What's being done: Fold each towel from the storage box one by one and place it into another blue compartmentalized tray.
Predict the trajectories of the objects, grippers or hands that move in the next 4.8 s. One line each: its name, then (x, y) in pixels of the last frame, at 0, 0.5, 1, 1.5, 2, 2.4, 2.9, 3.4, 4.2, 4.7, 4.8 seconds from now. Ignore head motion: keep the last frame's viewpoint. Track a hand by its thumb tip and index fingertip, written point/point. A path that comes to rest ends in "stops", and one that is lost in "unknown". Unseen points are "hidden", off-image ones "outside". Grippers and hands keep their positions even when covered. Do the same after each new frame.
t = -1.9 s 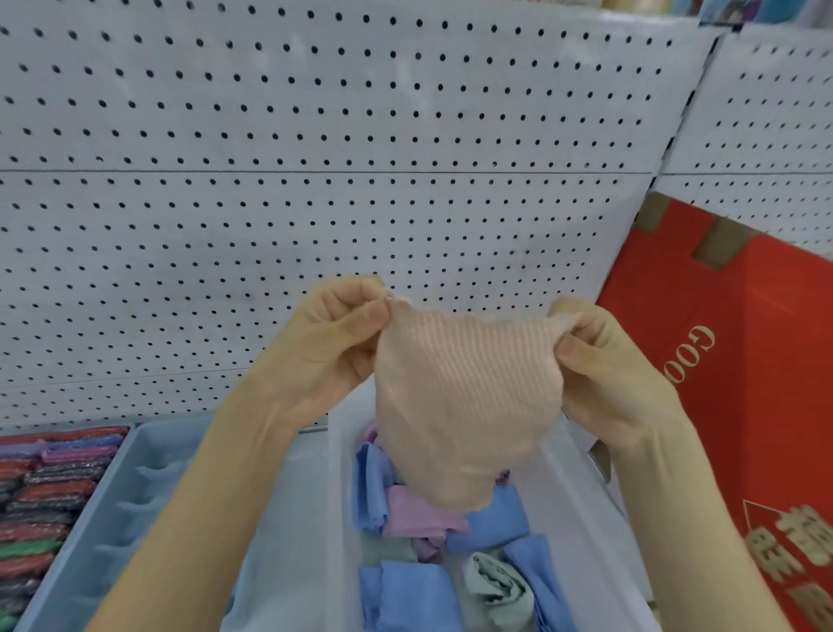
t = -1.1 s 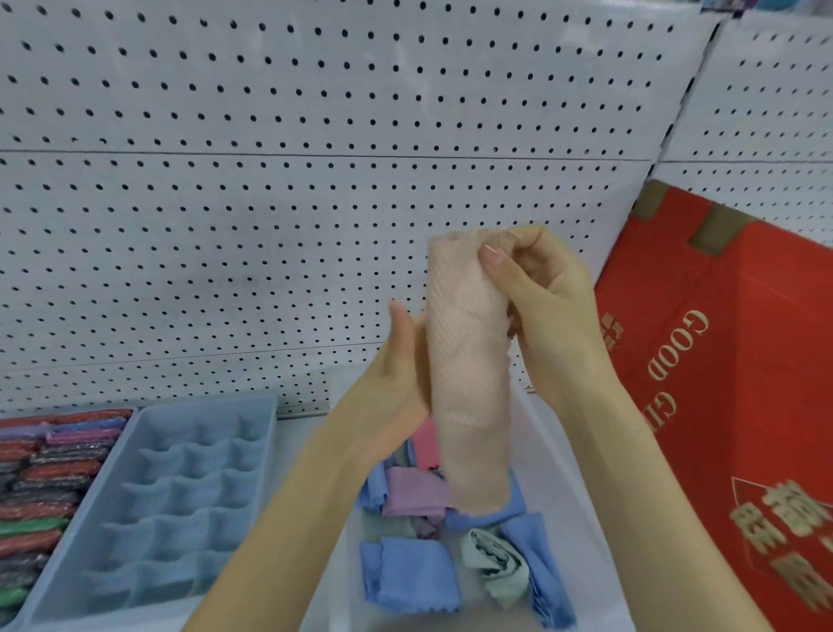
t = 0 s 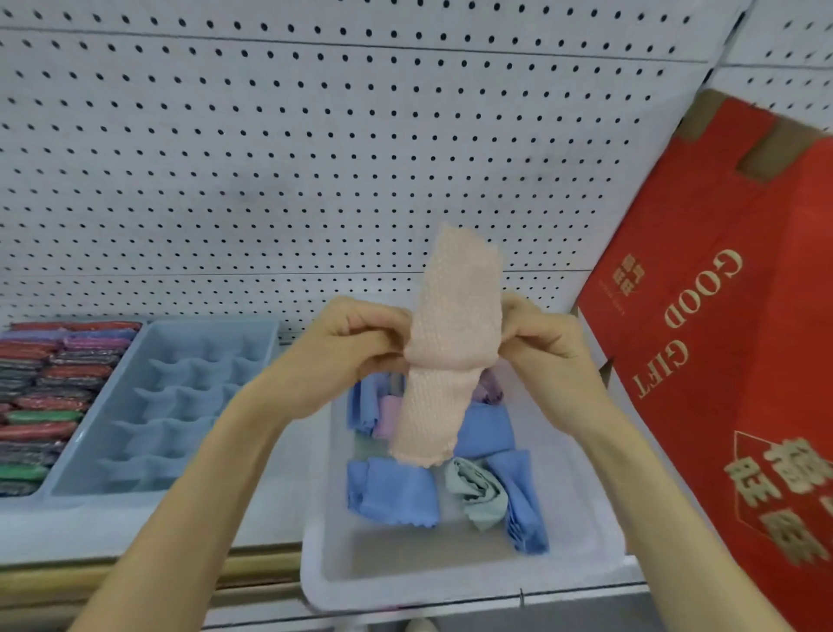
peach towel: (450, 349) (419, 388) (297, 442) (80, 464) outside outside outside (12, 467) (3, 420) (19, 438) (25, 439)
left hand: (401, 347)/(434, 354) (430, 344)/(435, 301) (297, 431)/(295, 413) (101, 467)/(84, 455) outside/(3, 438) outside/(13, 417) (19, 417)/(54, 406) (16, 400)/(85, 406) (11, 395)/(20, 390) (26, 414)/(19, 403) (26, 421)/(25, 403)
right hand: (474, 353)/(477, 361) (421, 382)/(410, 352) (312, 436)/(333, 360) (116, 456)/(90, 444) outside/(13, 420) outside/(21, 396) outside (45, 432)/(36, 423) (43, 397)/(82, 387) (44, 417)/(69, 417) (46, 415)/(91, 403)

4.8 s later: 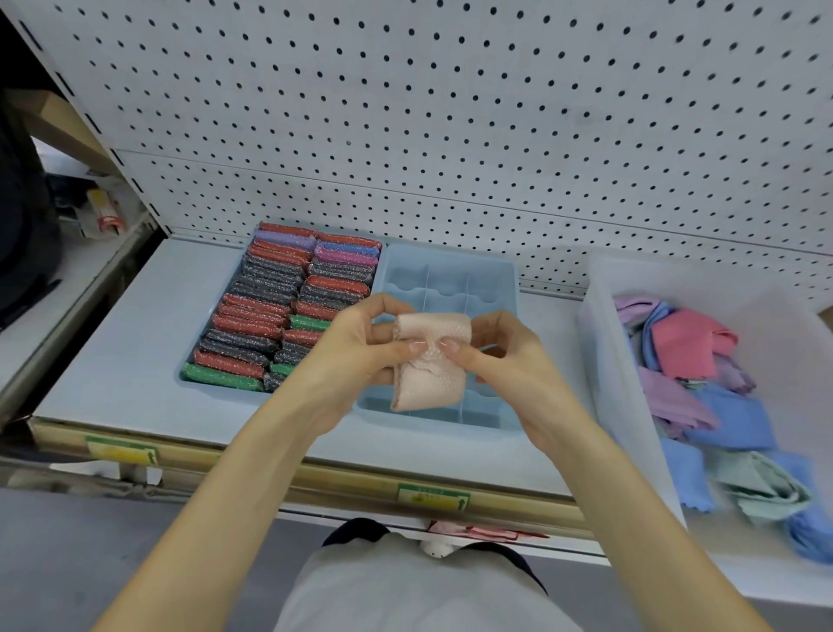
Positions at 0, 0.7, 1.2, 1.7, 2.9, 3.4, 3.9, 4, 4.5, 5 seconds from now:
peach towel: (431, 362) (435, 351) (408, 330) (410, 262) (407, 282) stops
blue towel: (686, 474) (686, 474) (686, 474) (686, 474) (686, 474) (686, 474) (762, 444) (815, 417) outside outside
left hand: (425, 343)/(421, 324) (433, 329)/(437, 333) (403, 327)/(410, 306) (380, 313)/(385, 314) (613, 329)/(605, 320) (675, 407)/(665, 387) (751, 407)/(721, 381) (798, 399)/(737, 375) outside outside
right hand: (438, 340)/(458, 333) (477, 362)/(451, 343) (406, 342)/(401, 327) (413, 265)/(412, 261) (627, 320)/(610, 310) (711, 466)/(694, 443) (759, 426)/(784, 426) (819, 395)/(831, 392) outside outside

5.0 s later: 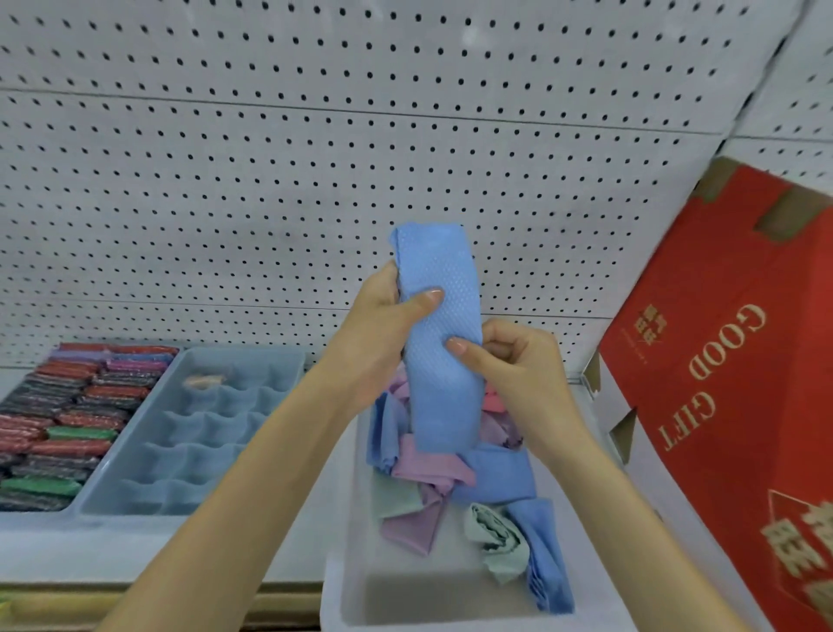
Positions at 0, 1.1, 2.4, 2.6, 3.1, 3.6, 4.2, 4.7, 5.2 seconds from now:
blue towel: (440, 336) (461, 427) (460, 449) (439, 445) (276, 464) (236, 357) (224, 376) stops
left hand: (438, 291)/(446, 273) (460, 404)/(471, 396) (455, 472)/(457, 420) (448, 457)/(439, 440) (266, 477)/(246, 451) (107, 400)/(128, 404) (141, 409)/(160, 414) stops
right hand: (449, 343)/(454, 353) (469, 372)/(470, 382) (467, 467)/(467, 422) (446, 450)/(442, 435) (272, 464)/(265, 451) (240, 354)/(246, 355) (235, 369)/(239, 369) (235, 377)/(234, 382) (237, 372)/(243, 384)

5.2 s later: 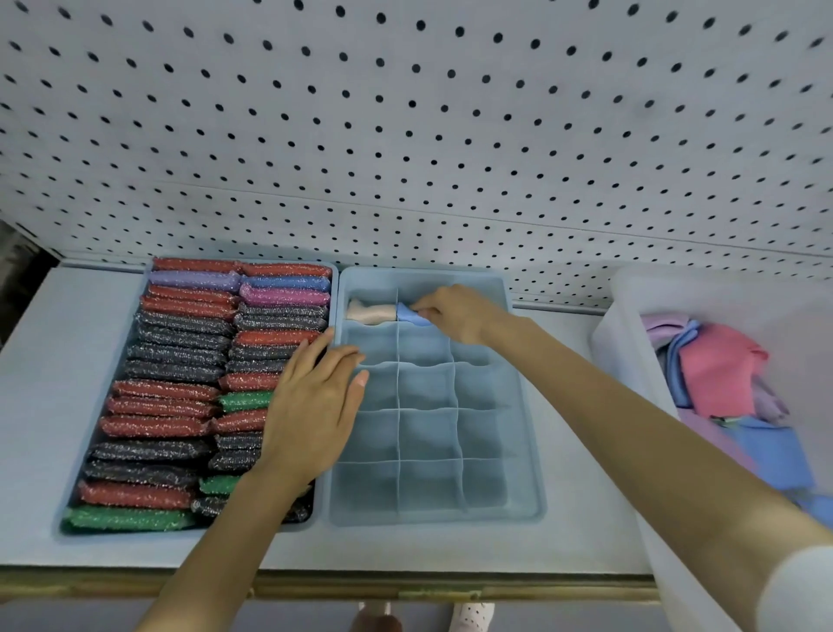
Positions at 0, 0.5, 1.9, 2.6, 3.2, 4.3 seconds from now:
mint green towel: (821, 552) (821, 552) outside outside outside outside
left hand: (359, 366)/(355, 360) (474, 388)/(454, 351) outside outside outside outside
right hand: (430, 304)/(428, 315) (533, 335)/(507, 321) outside outside outside outside

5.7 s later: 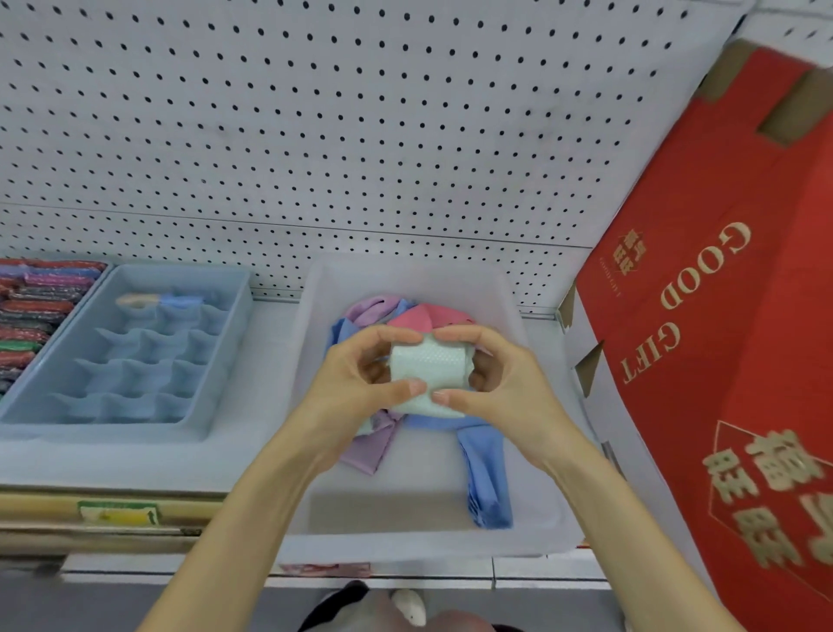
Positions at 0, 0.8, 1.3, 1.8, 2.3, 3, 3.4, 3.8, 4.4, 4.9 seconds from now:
mint green towel: (431, 377) (255, 374) (203, 272) (219, 300) stops
light pink towel: (381, 392) (381, 392) (381, 392) (381, 392) (381, 392) (381, 392) (373, 382) (392, 363) (393, 285) (365, 294)
left hand: (422, 392)/(420, 347) (250, 359)/(233, 360) (61, 318)/(77, 323) (87, 327)/(105, 340) (84, 324)/(103, 344) (283, 353)/(298, 332) (321, 358)/(320, 343) (304, 349)/(314, 334) (375, 255)/(405, 263) (356, 273)/(376, 260)
right hand: (434, 399)/(434, 342) (249, 373)/(234, 358) (210, 266)/(216, 259) (237, 291)/(223, 294) (214, 296)/(231, 301) (403, 357)/(400, 355) (378, 405)/(380, 374) (396, 358)/(404, 371) (394, 277)/(393, 282) (373, 284)/(363, 284)

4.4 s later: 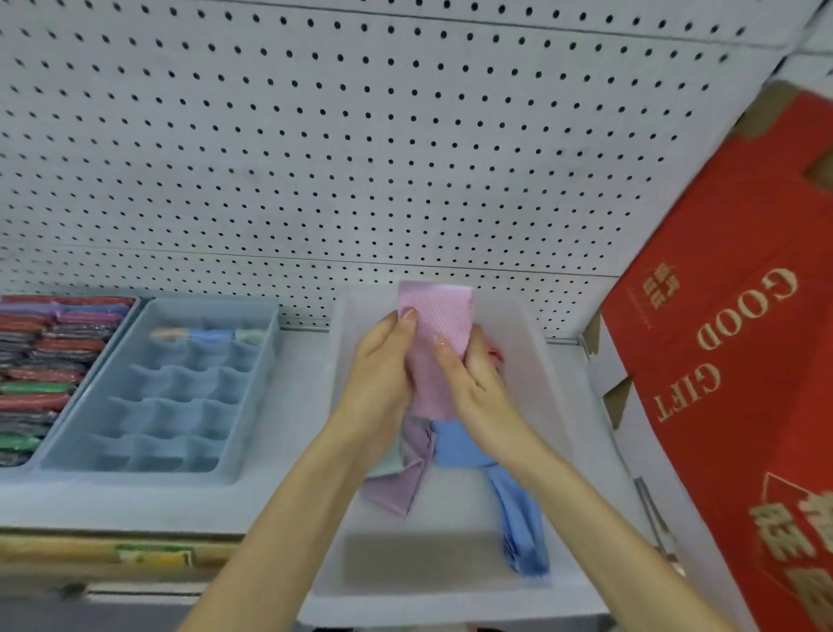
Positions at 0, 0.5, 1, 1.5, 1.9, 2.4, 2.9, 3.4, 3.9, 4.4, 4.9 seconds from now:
light pink towel: (436, 347) (413, 352) (406, 344) (421, 360) (416, 394) (361, 393) (127, 415) (160, 339) (156, 360) stops
left hand: (415, 311)/(445, 321) (394, 328)/(414, 315) (390, 357)/(404, 338) (377, 374)/(407, 367) (410, 415)/(410, 364) (353, 407)/(339, 401) (106, 410)/(105, 406) (52, 391)/(93, 388) (60, 397)/(96, 383) (73, 376)/(113, 357) (339, 393)/(351, 377)
right hand: (434, 335)/(433, 339) (411, 339)/(400, 337) (415, 354)/(427, 328) (431, 388)/(431, 365) (422, 419)/(425, 364) (363, 389)/(375, 381) (109, 417)/(99, 404) (156, 337)/(165, 331) (150, 354)/(164, 368) (175, 348)/(171, 344) (422, 427)/(416, 418)

